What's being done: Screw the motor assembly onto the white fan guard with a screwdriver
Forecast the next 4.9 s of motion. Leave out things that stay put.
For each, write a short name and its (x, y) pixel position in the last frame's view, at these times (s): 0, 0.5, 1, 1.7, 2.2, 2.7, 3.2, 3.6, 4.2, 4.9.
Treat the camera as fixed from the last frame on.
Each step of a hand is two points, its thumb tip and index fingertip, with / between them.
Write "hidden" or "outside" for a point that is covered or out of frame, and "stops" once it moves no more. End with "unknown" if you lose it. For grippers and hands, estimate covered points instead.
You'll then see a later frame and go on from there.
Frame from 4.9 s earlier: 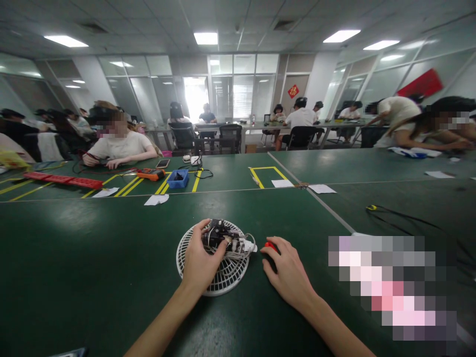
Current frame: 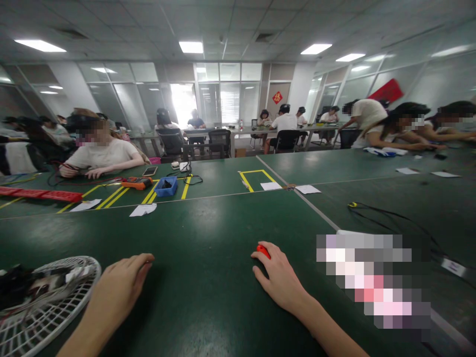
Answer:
white fan guard with motor assembly: (45, 302) (45, 302) (45, 302) (45, 302) (113, 282) (158, 268) (190, 259) (192, 255) (212, 255) (213, 257)
red and black screwdriver: (269, 261) (269, 261) (269, 260) (279, 278) stops
left hand: (147, 265)/(152, 261) (219, 281)/(226, 270) (240, 299)/(243, 268) unknown
right hand: (256, 267)/(251, 257) (256, 267)/(251, 257) (255, 268)/(251, 257) (228, 298)/(222, 270) (225, 299)/(222, 267) (229, 298)/(217, 270) (222, 316)/(206, 311) (232, 303)/(216, 306) (226, 303)/(215, 297) (230, 299)/(222, 288)

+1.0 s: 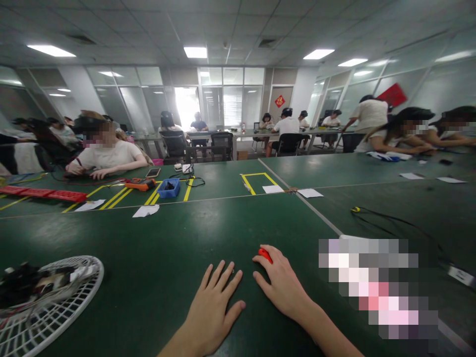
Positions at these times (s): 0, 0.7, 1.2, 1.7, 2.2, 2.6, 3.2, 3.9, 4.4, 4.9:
white fan guard with motor assembly: (48, 301) (48, 301) (115, 283) (160, 270) (192, 261) (194, 257) (213, 258) (215, 260) stops
red and black screwdriver: (271, 264) (280, 282) stops
right hand: (257, 272)/(252, 261) (229, 301)/(224, 273) (226, 303)/(223, 270) (230, 302)/(218, 273) (223, 320)/(207, 314) (233, 307)/(217, 310) (228, 307)/(216, 301) (231, 303)/(224, 292) (234, 301)/(225, 298) (230, 304)/(222, 294)

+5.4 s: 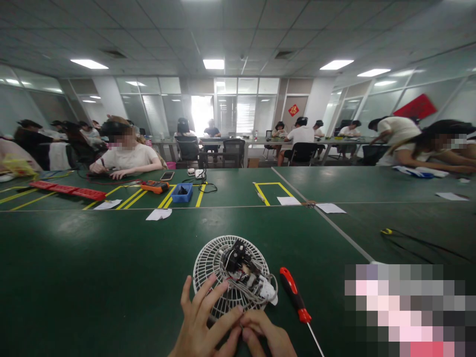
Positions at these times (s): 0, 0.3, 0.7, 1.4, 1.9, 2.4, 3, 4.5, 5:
red and black screwdriver: (303, 313) (303, 313) (303, 313) (303, 313) (300, 305) (287, 297) (281, 292) (278, 289) (277, 289)
left hand: (223, 316)/(239, 310) (230, 321)/(241, 319) (229, 322)/(242, 323) (206, 309)/(217, 307) (204, 306)/(213, 306) (208, 302)/(215, 301) (209, 306)/(216, 307) (213, 309)/(221, 310) (214, 307)/(219, 303)
right hand: (243, 329)/(238, 329) (246, 331)/(245, 340) (242, 334)/(236, 329) (291, 276)/(291, 264) (285, 281)/(286, 264) (303, 279)/(299, 262) (303, 283)/(303, 267) (300, 281)/(301, 267) (299, 281)/(301, 267)

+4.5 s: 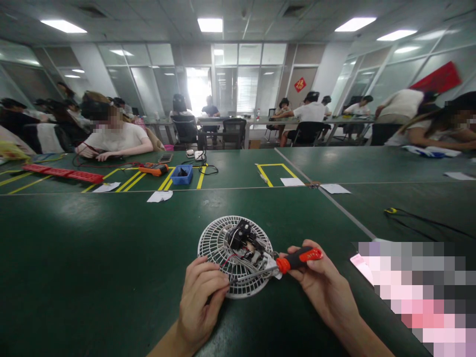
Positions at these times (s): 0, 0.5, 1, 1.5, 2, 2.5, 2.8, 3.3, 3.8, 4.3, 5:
red and black screwdriver: (283, 265) (282, 264) (277, 262) (272, 263) (269, 263) (267, 264) (265, 265) (262, 268) (266, 268) (265, 268) (287, 294)
small dark screw: hidden (231, 277) (225, 274) (219, 270) (215, 267) (214, 266) (213, 265) (210, 264) (212, 269) (211, 267) hidden
left hand: (219, 283)/(228, 284) (221, 281)/(226, 278) (215, 278)/(220, 275) (210, 276)/(217, 270) (208, 273)/(213, 267) (206, 273)/(211, 265) (206, 271)/(209, 264) (203, 271)/(207, 263) (204, 275)/(210, 267) (203, 274)/(210, 265) (215, 290)/(229, 290)
right hand: (306, 257)/(307, 244) (306, 257)/(307, 244) (303, 258)/(301, 247) (296, 268)/(296, 253) (295, 268)/(293, 250) (309, 260)/(289, 242) (309, 262)/(287, 244) (307, 272)/(283, 254) (304, 279)/(286, 251) (305, 274)/(284, 256) (306, 296)/(292, 287)

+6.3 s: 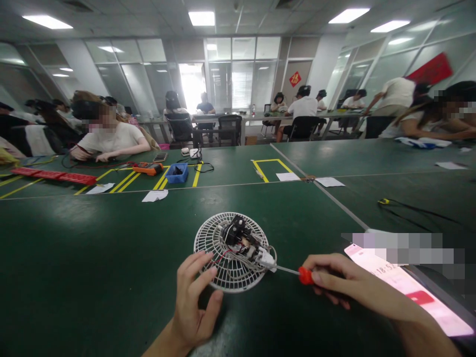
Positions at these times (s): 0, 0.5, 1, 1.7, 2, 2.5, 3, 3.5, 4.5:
red and black screwdriver: (305, 276) (307, 266) (304, 265) (302, 256) (302, 257) (302, 252) (302, 253) (301, 254) (298, 249)
left hand: (214, 288)/(215, 270) (225, 270)/(208, 239) (228, 272)/(213, 243) (220, 279)/(214, 237) (224, 278)/(214, 239) (228, 284)/(214, 239) (227, 285)/(214, 242) (231, 285)/(213, 241) (232, 283)/(209, 239)
right hand: (305, 275)/(303, 286) (305, 262)/(310, 278) (306, 287)/(306, 266) (305, 252)/(297, 251) (308, 263)/(310, 254) (310, 249)/(312, 252) (312, 265)/(313, 251) (310, 242)/(316, 264) (317, 253)/(311, 235)

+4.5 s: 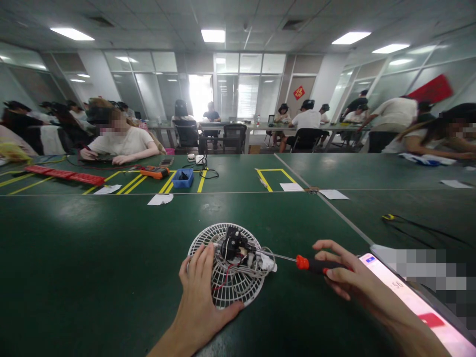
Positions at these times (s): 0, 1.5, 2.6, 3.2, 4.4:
red and black screwdriver: (302, 262) (297, 253) stops
right hand: (322, 267)/(316, 248) (323, 248)/(321, 235) (325, 249)/(318, 235) (322, 240)/(324, 235) (318, 241)/(319, 238)

